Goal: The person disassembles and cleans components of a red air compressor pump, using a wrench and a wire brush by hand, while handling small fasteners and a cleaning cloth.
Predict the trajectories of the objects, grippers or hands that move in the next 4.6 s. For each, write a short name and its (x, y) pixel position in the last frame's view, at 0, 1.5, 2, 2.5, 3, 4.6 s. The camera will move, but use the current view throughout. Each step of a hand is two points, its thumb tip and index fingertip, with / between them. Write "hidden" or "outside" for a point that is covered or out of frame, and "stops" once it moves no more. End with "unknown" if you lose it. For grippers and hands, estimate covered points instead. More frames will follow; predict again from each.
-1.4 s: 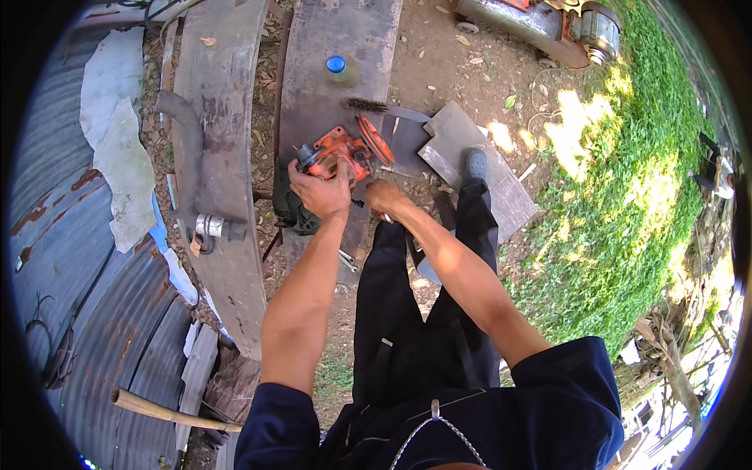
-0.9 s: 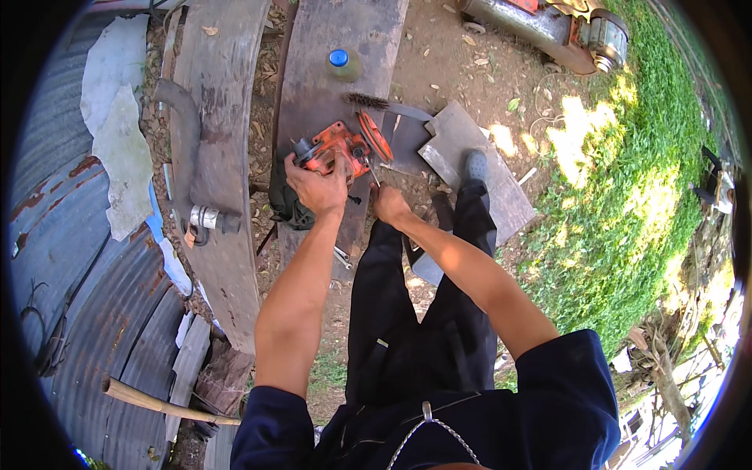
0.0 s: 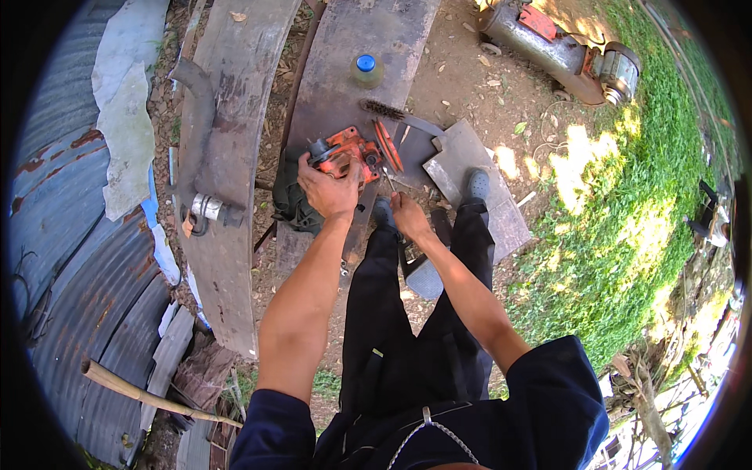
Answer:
silver combination wrench: (391, 186) (407, 198) (387, 181) (387, 191) (384, 190) (388, 183)
right hand: (394, 193)/(395, 201) (406, 211)/(410, 216) (391, 197)/(394, 203) (390, 203)/(390, 206) (385, 207)/(389, 208) (396, 200)/(398, 195)

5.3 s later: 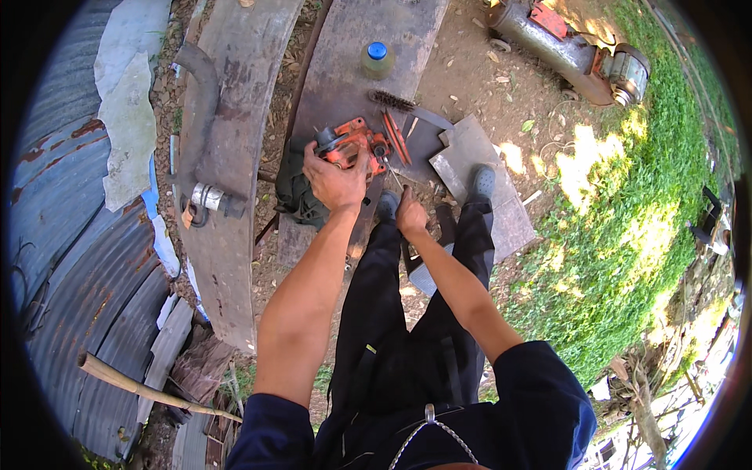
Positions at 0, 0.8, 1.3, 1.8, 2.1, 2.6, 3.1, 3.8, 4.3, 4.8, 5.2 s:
red air compressor pump: (356, 146) (360, 145) (359, 144) (356, 145) (361, 144) (357, 147) (351, 153) (346, 138) (361, 170) stops
silver combination wrench: (396, 179) (398, 195) (395, 173) (394, 184) (403, 174) (390, 171) (415, 165) (416, 163) (433, 169) (444, 162) (394, 178)
left hand: (364, 147)/(314, 141) (366, 148)/(315, 143) (366, 147)/(315, 142) (365, 149)/(316, 143) (367, 148)/(317, 141) (364, 145)/(312, 140) (361, 141)/(308, 136) (353, 130)/(287, 124) (381, 191)/(369, 190) (445, 173)/(435, 175) (395, 177)/(409, 174)
right hand: (405, 203)/(409, 182) (412, 220)/(415, 205) (404, 188)/(404, 188) (402, 214)/(406, 208) (411, 173)/(411, 169) (392, 176)/(394, 177) (413, 171)/(407, 169) (438, 158)/(437, 156) (463, 170)/(464, 164) (459, 169)/(468, 163) (426, 178)/(429, 173)

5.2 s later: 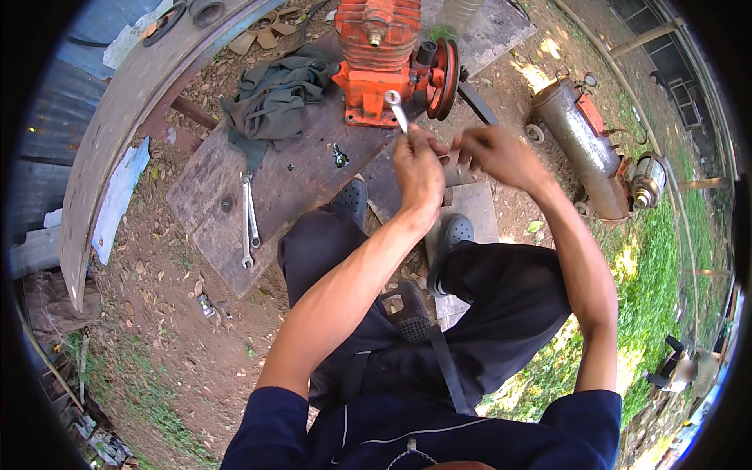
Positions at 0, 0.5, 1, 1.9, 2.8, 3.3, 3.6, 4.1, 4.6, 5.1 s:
red air compressor pump: (384, 62) (384, 62) (381, 64) (383, 64) (384, 63) (383, 64) (384, 65) (381, 56) (380, 58) (336, 61)
silver combination wrench: (408, 132) (373, 122) (360, 123) (360, 120) (356, 119) (356, 119) (321, 102) outside outside (258, 19)
left hand: (412, 125)/(431, 138) (356, 100)/(375, 101) (344, 101)/(358, 101) (342, 97)/(357, 98) (338, 97)/(353, 97) (337, 96)/(352, 97) (314, 67)/(334, 78) outside outside/(340, 2) (278, 15)/(258, 46)
right hand: (458, 145)/(457, 152) (430, 87)/(426, 79) (432, 83)/(428, 75) (431, 89)/(430, 84) (432, 79)/(437, 80) (431, 80)/(433, 75) (443, 62)/(464, 57) (413, 85)/(427, 76) (424, 53)/(423, 61) (368, 9)/(372, 30)

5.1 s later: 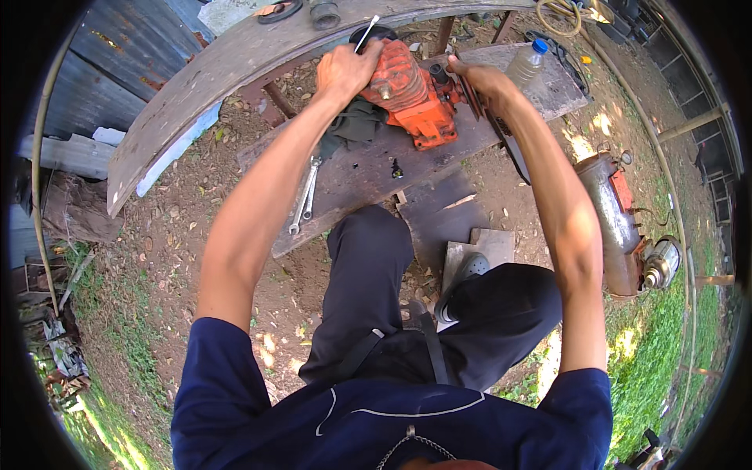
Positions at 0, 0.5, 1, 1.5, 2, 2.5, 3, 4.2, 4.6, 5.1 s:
red air compressor pump: (414, 94) (397, 109) (388, 120) (379, 115) (386, 118) (390, 111) (394, 105) stops
silver combination wrench: (362, 41) (330, 100) (312, 116) (287, 83) (363, 144) (438, 134) (445, 134) (441, 139) (438, 136) (435, 136)
left hand: (379, 44)/(356, 62) (340, 97)/(333, 108) (322, 107)/(322, 127) (300, 76)/(298, 99) (354, 115)/(376, 130) (382, 112)/(376, 106) (388, 100)/(379, 98) (387, 99)/(377, 105) (388, 105)/(378, 107) (383, 104)/(377, 109)
right hand: (447, 59)/(446, 76) (392, 68)/(420, 81) (398, 93)/(403, 73) (432, 82)/(435, 58) (373, 168)/(368, 173) (445, 155)/(452, 154) (456, 153)/(460, 153) (453, 155)/(456, 153) (450, 152)/(453, 151) (446, 150)/(449, 149)

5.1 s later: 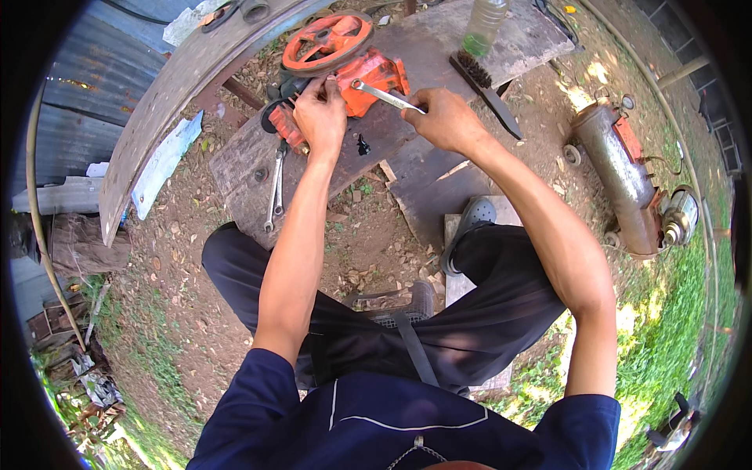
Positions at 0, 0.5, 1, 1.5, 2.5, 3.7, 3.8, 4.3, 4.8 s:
red air compressor pump: (343, 78) (343, 79) (344, 77) (344, 77) (343, 79) (343, 77) (344, 77) (343, 77) (334, 90)
left hand: (335, 80)/(332, 87) (333, 76)/(332, 79) (332, 76)/(332, 78) (333, 75)/(329, 77) (329, 72)/(332, 78) (335, 71)/(330, 77) (335, 71)/(329, 76) (324, 75)/(327, 78) (331, 141)/(326, 134)

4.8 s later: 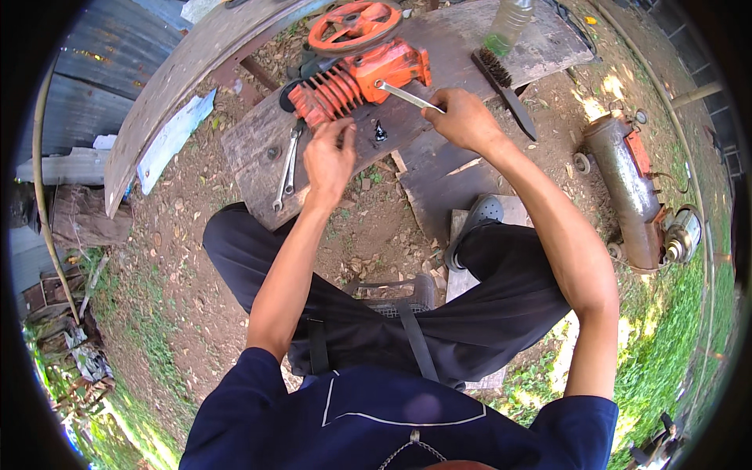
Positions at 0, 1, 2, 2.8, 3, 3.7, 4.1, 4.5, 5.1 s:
red air compressor pump: (358, 70) (358, 70) (358, 70) (358, 70) (358, 70) (362, 80) (403, 84) (420, 85) (421, 86)
silver combination wrench: (415, 100) (467, 209) (437, 212) (426, 212) stops
left hand: (348, 126)/(344, 120) (368, 216)/(365, 214) (376, 213)/(367, 218) (376, 209)/(369, 207) (317, 150)/(319, 152) (286, 97)/(290, 88) (333, 93)/(333, 86) (351, 43)/(349, 38) (350, 36)/(347, 29)
right hand: (427, 116)/(433, 115) (473, 217)/(479, 218) (437, 224)/(445, 226) (432, 105)/(440, 107) (424, 9)/(434, 18) (406, 22)/(397, 27) (445, 21)/(436, 27) (459, 25)/(455, 30) (463, 32)/(462, 34)

